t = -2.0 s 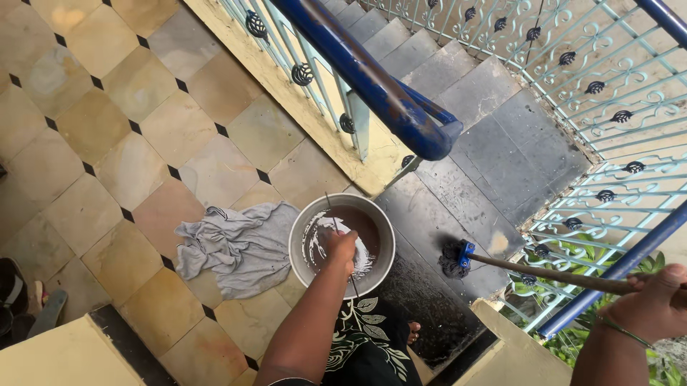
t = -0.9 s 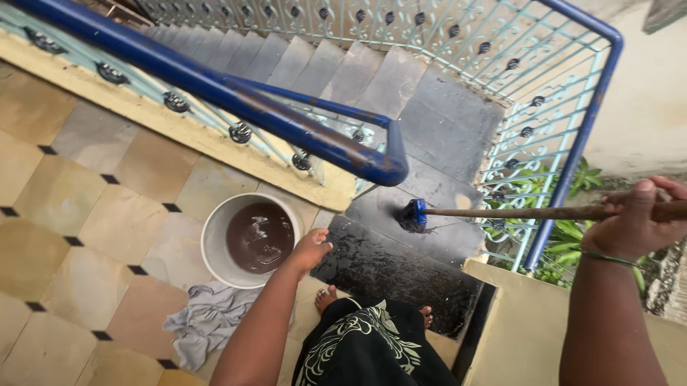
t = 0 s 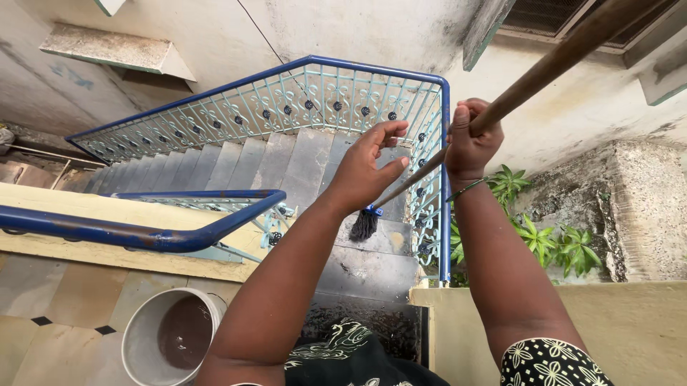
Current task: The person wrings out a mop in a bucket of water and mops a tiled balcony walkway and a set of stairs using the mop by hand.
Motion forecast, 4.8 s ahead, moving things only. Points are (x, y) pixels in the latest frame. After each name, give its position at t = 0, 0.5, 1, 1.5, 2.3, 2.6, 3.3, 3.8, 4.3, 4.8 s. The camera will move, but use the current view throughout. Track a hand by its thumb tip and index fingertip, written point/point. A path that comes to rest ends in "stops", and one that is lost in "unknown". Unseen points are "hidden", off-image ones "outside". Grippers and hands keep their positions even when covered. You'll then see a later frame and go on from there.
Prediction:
string mop with wooden handle: (440, 158) (403, 95) (351, 166) (318, 144) (328, 145) (312, 142) (347, 135) (342, 159) (340, 153) (353, 157)
left hand: (405, 164)/(404, 126) (401, 93)/(399, 47) (355, 175)/(345, 172) (319, 145)/(308, 145) (318, 157)/(311, 158) (315, 145)/(310, 148) (351, 136)/(342, 136) (342, 153)/(341, 154) (344, 164)/(336, 163) (349, 155)/(344, 151)
right hand: (461, 106)/(462, 107) (384, 91)/(391, 87) (350, 188)/(353, 183) (316, 164)/(313, 166) (330, 167)/(329, 165) (312, 158)/(311, 157) (333, 139)/(334, 132) (345, 159)/(347, 154) (339, 159)/(340, 158) (342, 150)/(343, 147)

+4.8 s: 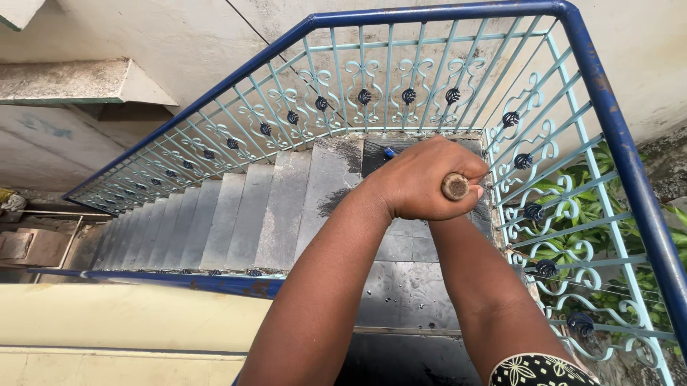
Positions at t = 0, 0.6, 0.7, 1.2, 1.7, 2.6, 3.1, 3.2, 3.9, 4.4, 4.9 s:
string mop with wooden handle: (449, 184) (442, 118) (439, 176) (453, 80) (379, 174) (438, 213) (535, 208) (538, 208) (420, 199) (475, 207) (444, 195)
left hand: (473, 192)/(452, 183) (464, 144)/(441, 146) (443, 189)/(432, 185) (475, 112)/(466, 110) (483, 127)/(465, 118) (542, 169)/(476, 159) (595, 258)/(592, 239) (599, 254)/(593, 233) (463, 271)/(446, 263) (483, 270)/(466, 270) (494, 268)/(471, 262)
right hand: (403, 165)/(405, 159) (352, 166)/(354, 153) (356, 166)/(356, 156) (349, 173)/(354, 148) (353, 184)/(358, 181) (407, 211)/(411, 210) (396, 213)/(395, 210) (418, 207)/(417, 204) (404, 185)/(401, 189) (458, 210)/(457, 206) (419, 200)/(419, 197)

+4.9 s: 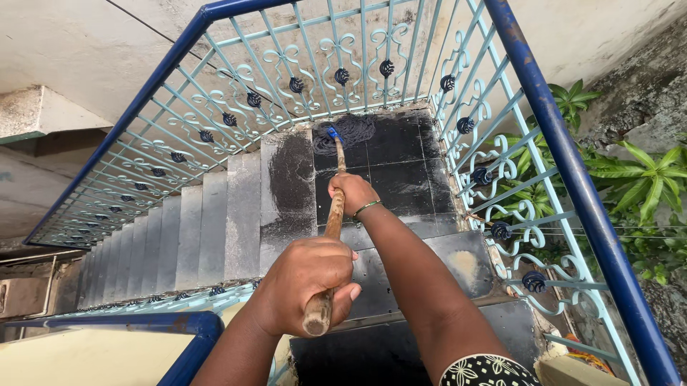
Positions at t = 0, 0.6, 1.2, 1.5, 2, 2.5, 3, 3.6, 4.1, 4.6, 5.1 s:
string mop with wooden handle: (338, 198) (388, 173) (313, 231) (306, 250) (314, 235) (211, 322) (374, 325) (433, 285) (242, 302) hidden outside
left hand: (356, 291)/(327, 291) (366, 208)/(345, 218) (171, 190)/(141, 225) (218, 314)/(165, 336) (230, 377)/(187, 366) outside outside outside unknown
right hand: (337, 199)/(336, 196) (386, 171)/(386, 168) (301, 226)/(298, 211) (302, 242)/(295, 229) (313, 219)/(308, 214) (228, 305)/(227, 302) (372, 307)/(372, 296) (421, 280)/(417, 272) (277, 294)/(273, 289) unknown

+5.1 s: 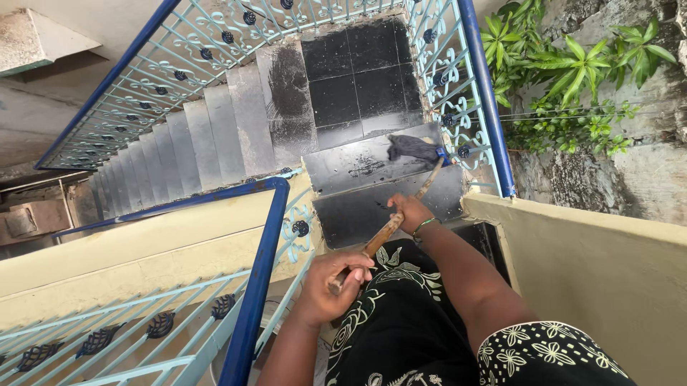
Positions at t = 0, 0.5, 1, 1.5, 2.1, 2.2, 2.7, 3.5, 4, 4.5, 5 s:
string mop with wooden handle: (396, 220) (299, 243) (368, 233) (290, 248) (394, 227) (392, 235) (338, 244) (355, 232) (283, 250) (365, 236) (290, 251)
left hand: (363, 274)/(372, 263) (275, 296)/(279, 289) (342, 303)/(349, 301) (279, 350)/(293, 333) (363, 281)/(366, 274) (348, 339)/(342, 335) (344, 383)/(338, 359) (319, 336)/(338, 331) (292, 376)/(290, 368) (325, 335)/(335, 335) (266, 362)/(258, 367)
right hand: (390, 215)/(392, 204) (292, 237)/(290, 232) (359, 222)/(359, 217) (280, 239)/(277, 233) (393, 220)/(388, 209) (388, 228)/(385, 216) (337, 232)/(336, 229) (358, 226)/(357, 219) (282, 248)/(281, 243) (366, 234)/(368, 227) (286, 253)/(288, 247)

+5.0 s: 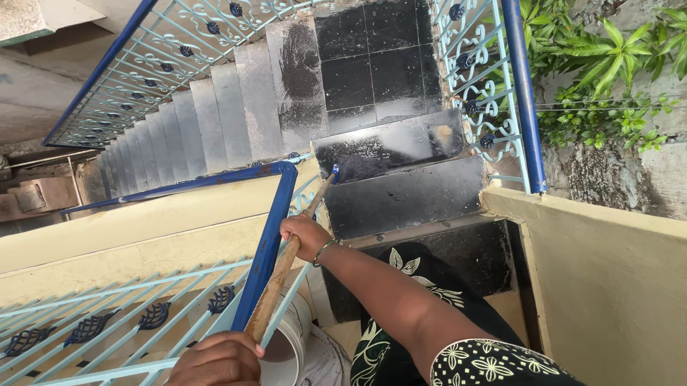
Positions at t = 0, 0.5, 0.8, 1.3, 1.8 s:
string mop with wooden handle: (293, 243) (400, 203) (366, 205) (403, 183) (449, 191)
left hand: (259, 380)/(250, 383) (365, 317)/(370, 320) (346, 353)/(339, 343) (401, 313)/(390, 308) (422, 307)/(432, 305)
right hand: (289, 243)/(291, 238) (392, 201)/(397, 198) (356, 203)/(360, 202) (383, 187)/(389, 180) (432, 188)/(436, 188)

